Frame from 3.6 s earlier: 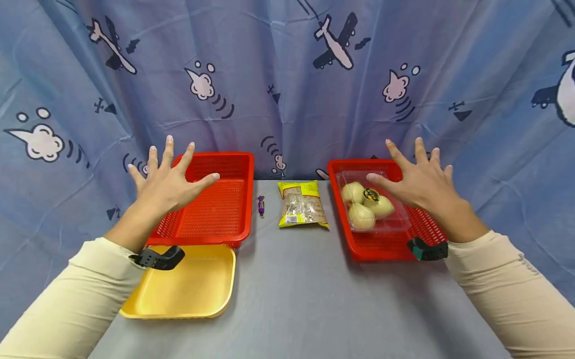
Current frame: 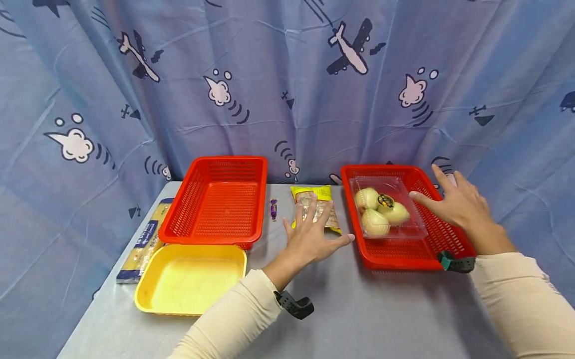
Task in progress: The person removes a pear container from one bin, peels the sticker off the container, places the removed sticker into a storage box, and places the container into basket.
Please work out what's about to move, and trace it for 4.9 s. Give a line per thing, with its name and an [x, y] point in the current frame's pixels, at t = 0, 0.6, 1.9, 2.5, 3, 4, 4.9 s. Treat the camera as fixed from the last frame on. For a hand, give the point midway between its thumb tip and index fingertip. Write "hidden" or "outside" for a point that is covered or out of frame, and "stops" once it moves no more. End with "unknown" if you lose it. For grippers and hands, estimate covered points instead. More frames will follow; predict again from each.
clear plastic container of pears: [388, 208] [388, 208] [388, 208] [388, 208] [388, 208] [389, 205] [402, 199]
round black and yellow sticker: [385, 200] [385, 200] [385, 200] [385, 200] [385, 200] [386, 198] [402, 189]
left hand: [352, 217] [365, 226] [388, 242] [387, 242] unknown

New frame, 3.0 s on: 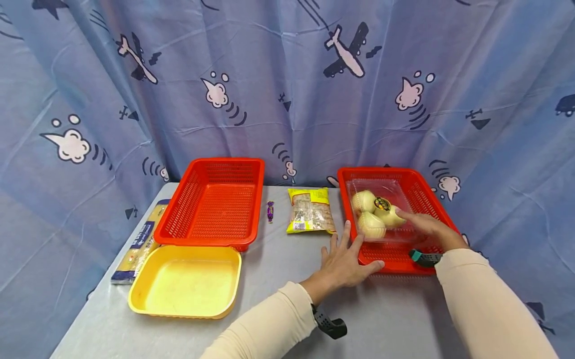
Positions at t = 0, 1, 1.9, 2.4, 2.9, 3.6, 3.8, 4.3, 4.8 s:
clear plastic container of pears: [384, 210] [384, 207] [397, 202] [403, 198] [404, 194] [393, 196] [388, 197] [372, 198] [350, 203]
round black and yellow sticker: [382, 203] [382, 200] [398, 192] [404, 186] [405, 183] [394, 183] [389, 183] [372, 184] [351, 191]
right hand: [411, 216] [409, 211] [427, 205] [436, 199] [440, 195] [430, 197] [428, 197] [415, 201] [397, 212]

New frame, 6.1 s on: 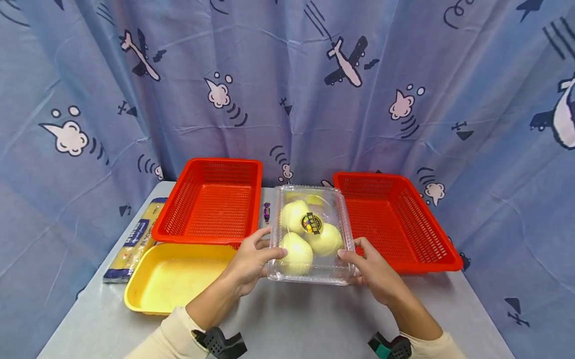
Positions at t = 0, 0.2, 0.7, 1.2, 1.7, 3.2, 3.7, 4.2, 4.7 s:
clear plastic container of pears: [311, 234] [307, 239] [301, 250] [299, 255] [299, 258] stops
round black and yellow sticker: [312, 223] [308, 228] [301, 240] [299, 246] [299, 250] stops
left hand: [290, 237] [287, 242] [281, 254] [280, 261] [281, 263] [280, 267] stops
right hand: [351, 250] [346, 255] [338, 265] [334, 270] [332, 270] [338, 251] [327, 243] [316, 235] [307, 233]

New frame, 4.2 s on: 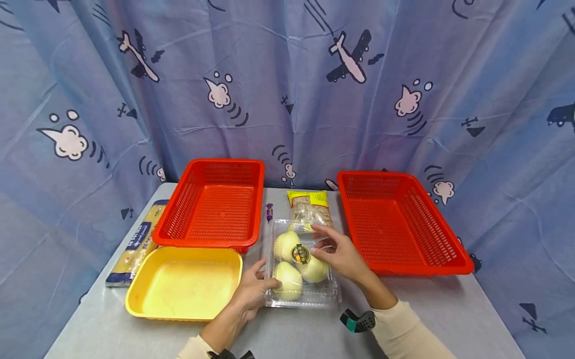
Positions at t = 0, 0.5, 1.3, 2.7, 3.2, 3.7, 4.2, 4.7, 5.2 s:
left hand: [283, 270] [283, 271] [283, 271] [283, 272] [283, 272] [282, 270] [271, 257] [260, 249] [244, 249]
right hand: [320, 238] [310, 235] [304, 242] [310, 247] [316, 243] [319, 242] [322, 244] stops

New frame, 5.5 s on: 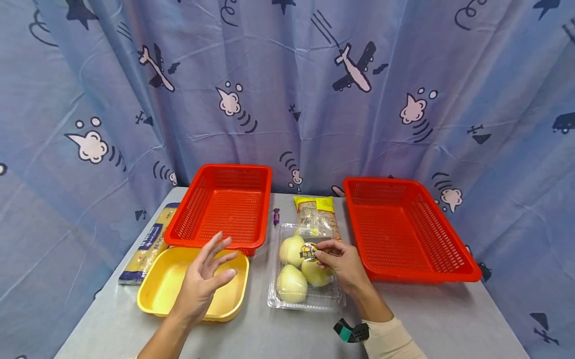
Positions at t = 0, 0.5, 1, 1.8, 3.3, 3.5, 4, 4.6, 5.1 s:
round black and yellow sticker: [308, 251] [309, 252] [309, 252] [309, 252] [310, 252] [310, 252] [307, 249] [289, 243] [267, 243]
left hand: [238, 251] [221, 254] [206, 258] [183, 258] [174, 285] stops
right hand: [325, 250] [326, 251] [326, 251] [326, 250] [326, 250] [327, 250] [323, 248] [307, 242] [284, 242]

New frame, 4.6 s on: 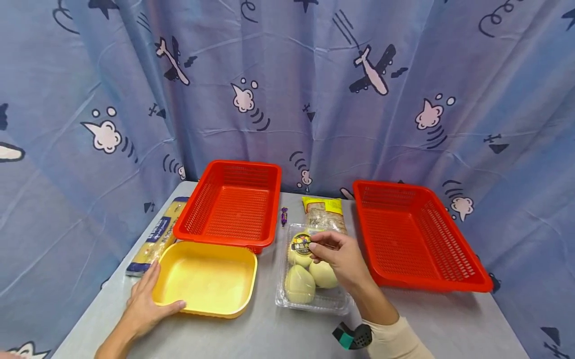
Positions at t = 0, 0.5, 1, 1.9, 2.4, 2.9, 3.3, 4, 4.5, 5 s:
round black and yellow sticker: [302, 244] [280, 243] [254, 246] [225, 257] [212, 262] [207, 265] [202, 268] [205, 280] stops
right hand: [320, 244] [297, 242] [272, 246] [239, 257] [227, 262] [221, 265] [216, 270] [219, 277] [224, 279] [227, 272]

